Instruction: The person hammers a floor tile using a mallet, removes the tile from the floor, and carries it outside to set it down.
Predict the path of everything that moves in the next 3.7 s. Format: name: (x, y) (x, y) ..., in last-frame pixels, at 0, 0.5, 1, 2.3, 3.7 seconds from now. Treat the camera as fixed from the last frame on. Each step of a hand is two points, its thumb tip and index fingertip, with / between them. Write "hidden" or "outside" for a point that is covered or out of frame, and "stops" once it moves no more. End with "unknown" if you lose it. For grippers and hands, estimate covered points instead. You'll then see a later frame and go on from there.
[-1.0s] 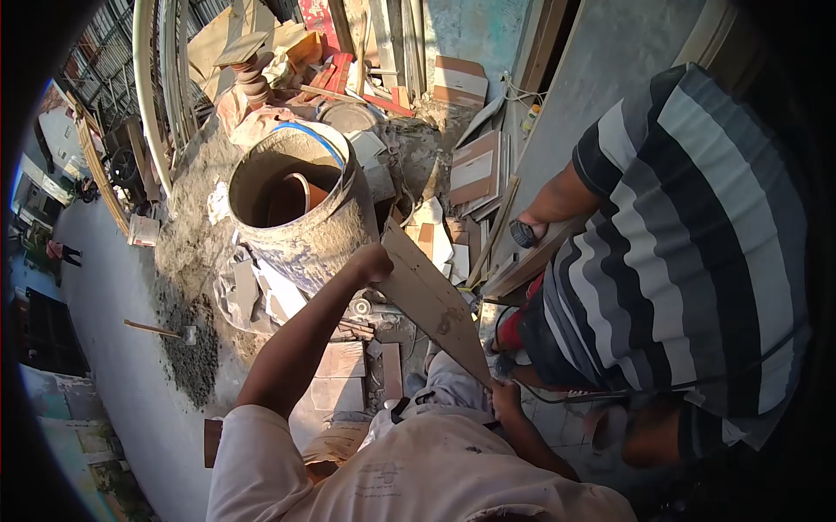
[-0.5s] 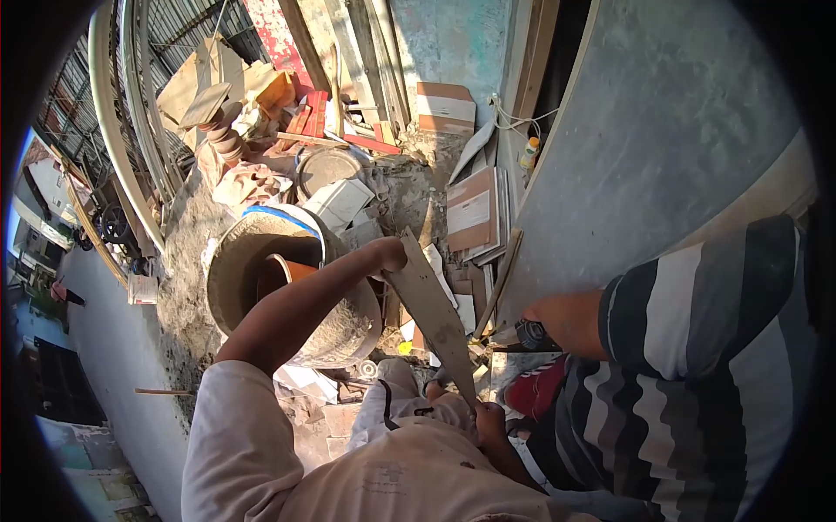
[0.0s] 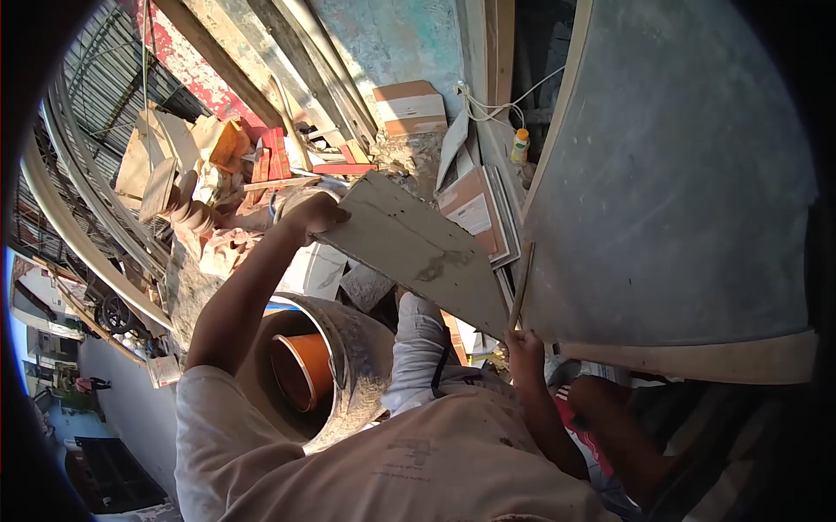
white marble-patterned floor tile: (418, 251) (375, 153) (377, 109) (401, 106) hidden
left hand: (348, 217)/(342, 226) (325, 158)/(329, 161) (331, 129)/(333, 137) (360, 115)/(363, 119) (385, 238)/(377, 262)
right hand: (506, 330)/(506, 339) (449, 171)/(457, 175) (427, 100)/(436, 102) (430, 93)/(432, 96) (326, 113)/(329, 110)

